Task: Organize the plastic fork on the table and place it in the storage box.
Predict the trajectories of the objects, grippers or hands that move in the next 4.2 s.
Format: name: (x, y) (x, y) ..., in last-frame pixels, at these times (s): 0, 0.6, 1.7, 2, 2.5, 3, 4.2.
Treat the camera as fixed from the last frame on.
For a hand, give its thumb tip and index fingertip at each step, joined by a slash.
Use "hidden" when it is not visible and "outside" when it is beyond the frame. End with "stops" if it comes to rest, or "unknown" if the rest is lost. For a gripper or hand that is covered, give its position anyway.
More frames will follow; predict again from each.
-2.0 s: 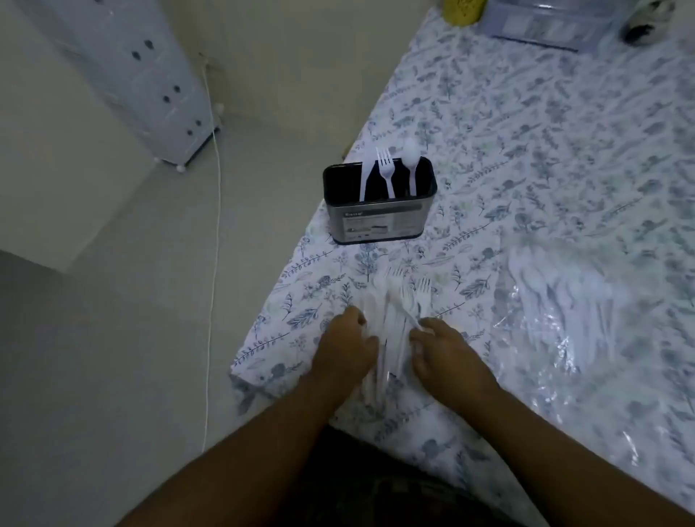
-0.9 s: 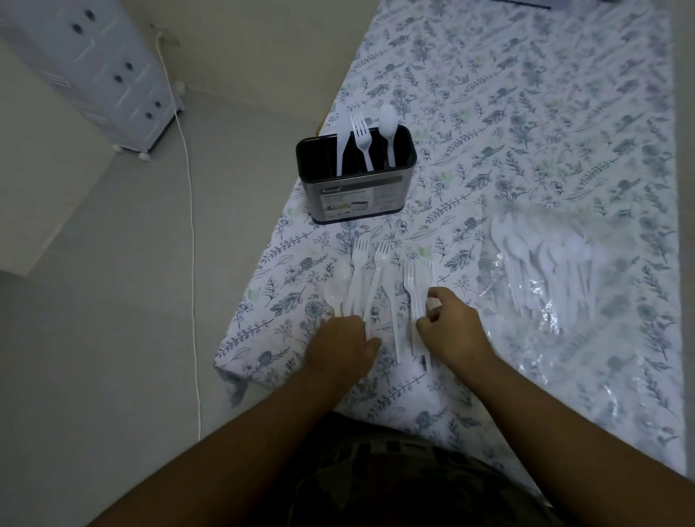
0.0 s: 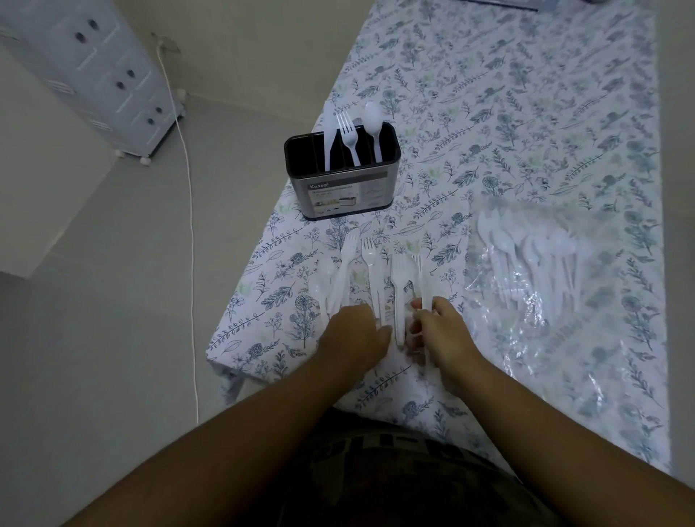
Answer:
bunch of white plastic knives: (426, 299) (399, 312) (428, 305) (422, 310) (416, 308) (450, 305) (413, 272)
left hand: (388, 321)/(372, 327) (373, 333)/(364, 348) (333, 309)/(327, 285) (342, 316)/(327, 321) (407, 335)/(396, 352) (381, 329)/(365, 293) (374, 270)/(409, 281)
right hand: (418, 311)/(411, 311) (389, 319)/(386, 322) (420, 310)/(421, 314) (416, 306)/(418, 316) (403, 307)/(396, 317) (421, 302)/(425, 304) (394, 278)/(392, 273)

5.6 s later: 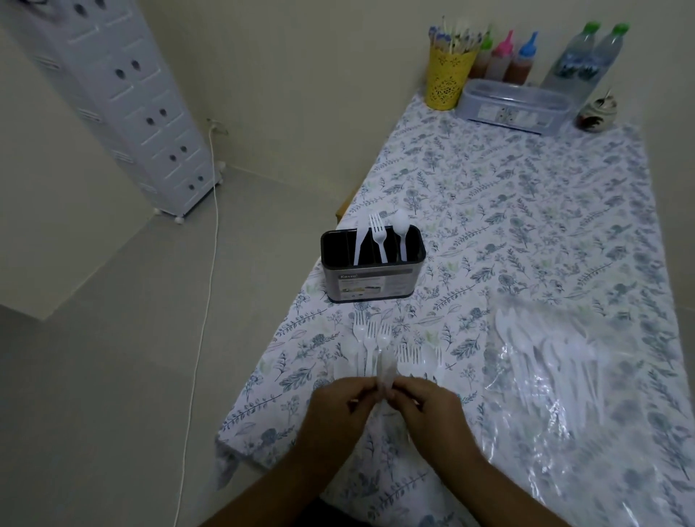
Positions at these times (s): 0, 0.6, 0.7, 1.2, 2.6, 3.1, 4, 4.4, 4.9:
bunch of white plastic knives: (386, 378) (365, 219) (367, 231) (359, 245) stops
bunch of white plastic forks: (382, 350) (382, 350) (382, 350) (382, 350) (376, 361) (393, 371) (423, 374) (437, 380) (435, 381)
left hand: (378, 390)/(385, 376) (359, 234)/(365, 223) (360, 245)/(366, 240) (352, 268)/(349, 279) (362, 367)/(352, 361) (396, 389)/(393, 389) (410, 378)/(404, 390) (392, 365)/(386, 357) (390, 369)/(375, 360)
right hand: (388, 392)/(378, 380) (370, 230)/(365, 225) (369, 242)/(362, 241) (377, 260)/(377, 267) (376, 380)/(389, 380) (400, 377)/(398, 346) (429, 364)/(431, 347) (438, 381)/(428, 382) (433, 385)/(421, 399)

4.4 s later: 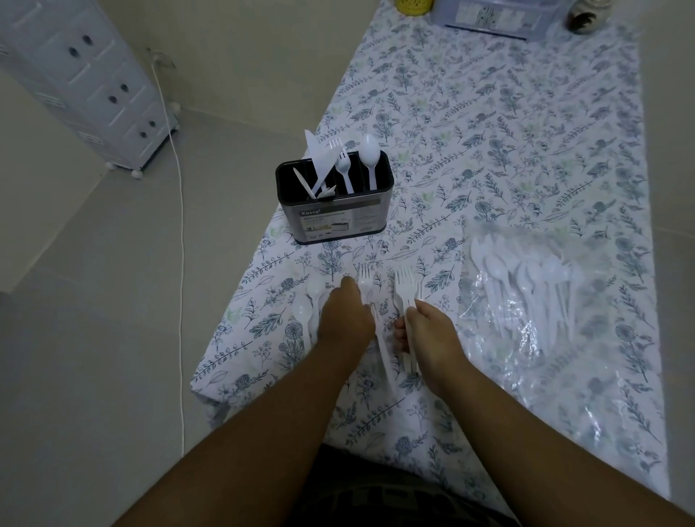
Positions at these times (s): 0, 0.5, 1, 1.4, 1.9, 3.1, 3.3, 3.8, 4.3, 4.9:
bunch of white plastic forks: (408, 313) (406, 313) (403, 315) (385, 314) (414, 338) (427, 347) (415, 341) (454, 344) (430, 333) (389, 320)
left hand: (364, 303)/(358, 295) (363, 307)/(347, 299) (361, 292)/(345, 285) (382, 305)/(387, 317) (387, 351)/(374, 337) (402, 331)/(394, 324) (413, 340)/(408, 330) (432, 327)/(415, 316) (417, 326)/(417, 306) (387, 313)/(382, 301)
right hand: (411, 314)/(401, 316) (405, 319)/(393, 332) (398, 320)/(390, 331) (386, 322)/(375, 323) (408, 342)/(411, 353) (424, 347)/(418, 338) (415, 341)/(409, 332) (448, 349)/(443, 340) (429, 340)/(426, 324) (392, 321)/(379, 320)

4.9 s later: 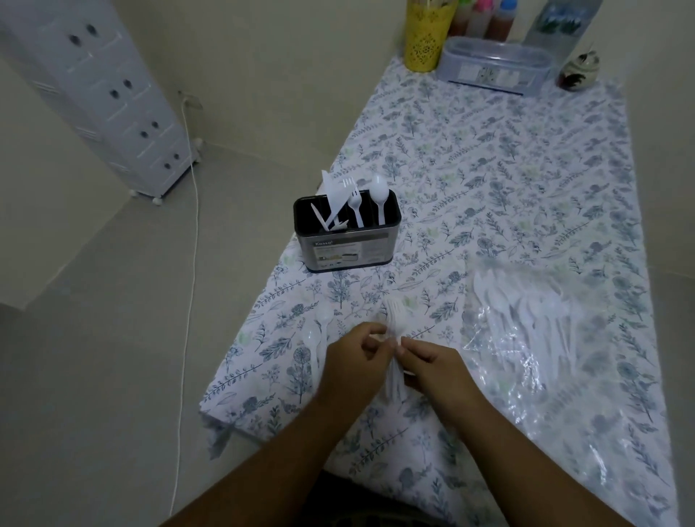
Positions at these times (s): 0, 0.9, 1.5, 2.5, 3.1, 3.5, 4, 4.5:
bunch of white plastic forks: (394, 348) (364, 190) (362, 204) stops
bunch of white plastic spoons: (316, 342) (316, 342) (316, 342) (382, 346) (433, 351) (444, 361) (418, 342) (409, 158)
left hand: (393, 340)/(388, 328) (356, 199)/(351, 191) (322, 290)/(322, 287) (324, 331)/(322, 325) (397, 337)/(393, 334) (420, 352)/(416, 331) (413, 332)/(420, 323) (409, 152)/(411, 134)
right hand: (397, 348)/(385, 347) (362, 202)/(361, 201) (352, 292)/(353, 304) (378, 343)/(370, 343) (428, 341)/(420, 344) (447, 355)/(431, 353) (419, 332)/(418, 310) (411, 168)/(417, 150)

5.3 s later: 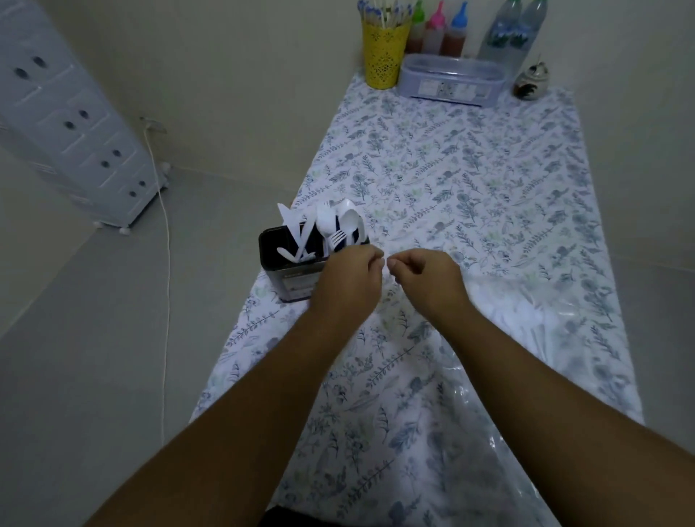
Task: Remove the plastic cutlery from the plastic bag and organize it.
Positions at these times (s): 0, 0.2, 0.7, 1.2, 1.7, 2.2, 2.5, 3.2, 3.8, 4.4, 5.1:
clear plastic bag of cutlery: (516, 353) (516, 353) (507, 369) (488, 353) (487, 354) (486, 352) (490, 351) (488, 362) (484, 368) (451, 378) (419, 379)
left hand: (377, 256)/(380, 253) (417, 334)/(419, 334) (443, 452)/(456, 437) (409, 455)/(420, 432) (411, 482)/(423, 448) (432, 489)/(439, 444) (428, 496)/(438, 445) (431, 497)/(451, 443) (418, 439)/(423, 421) (422, 398)/(422, 401) (372, 386)/(364, 355)
right hand: (392, 260)/(388, 263) (432, 325)/(427, 326) (486, 464)/(481, 456) (455, 445)/(451, 443) (443, 454)/(450, 445) (461, 433)/(457, 442) (466, 416)/(466, 432) (489, 398)/(484, 399) (490, 398)/(494, 396) (503, 381)/(479, 342) (485, 368)/(480, 363)

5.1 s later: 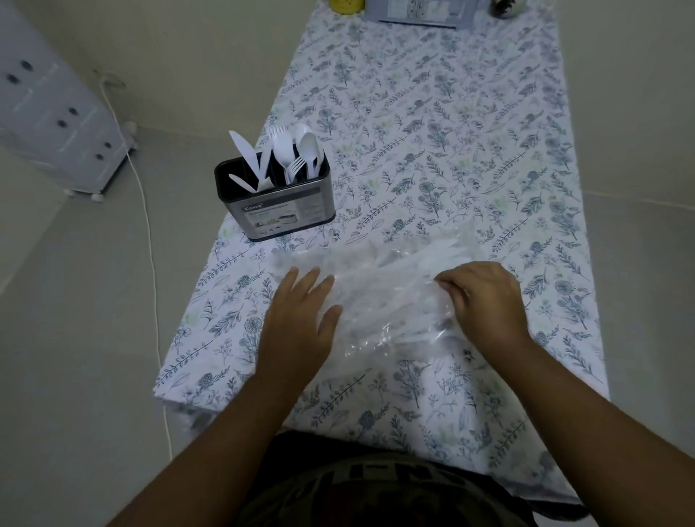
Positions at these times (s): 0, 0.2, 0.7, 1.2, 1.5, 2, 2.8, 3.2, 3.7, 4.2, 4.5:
clear plastic bag of cutlery: (386, 302) (399, 293) (406, 314) (400, 325) (402, 328) (405, 332) (409, 331) (412, 327) (424, 320) (422, 317) (418, 317)
handful of mixed white plastic cutlery: hidden hidden hidden hidden hidden hidden (354, 335) (365, 333) (328, 328) (270, 334) (279, 326)
left hand: (336, 306)/(328, 279) (332, 319)/(329, 298) (338, 336)/(341, 314) (336, 337)/(343, 318) (326, 340)/(335, 326) (317, 325)/(304, 314) (334, 337)/(343, 317) (363, 344)/(342, 322) (309, 344)/(302, 341) (255, 360)/(250, 356) (277, 345)/(265, 340)
right hand: (447, 285)/(442, 280) (449, 282)/(442, 275) (467, 302)/(455, 288) (429, 312)/(431, 290) (422, 303)/(419, 300) (426, 305)/(427, 292) (370, 327)/(380, 351) (379, 324)/(390, 351) (384, 320)/(389, 334) (380, 316)/(387, 323) (372, 321)/(380, 326)

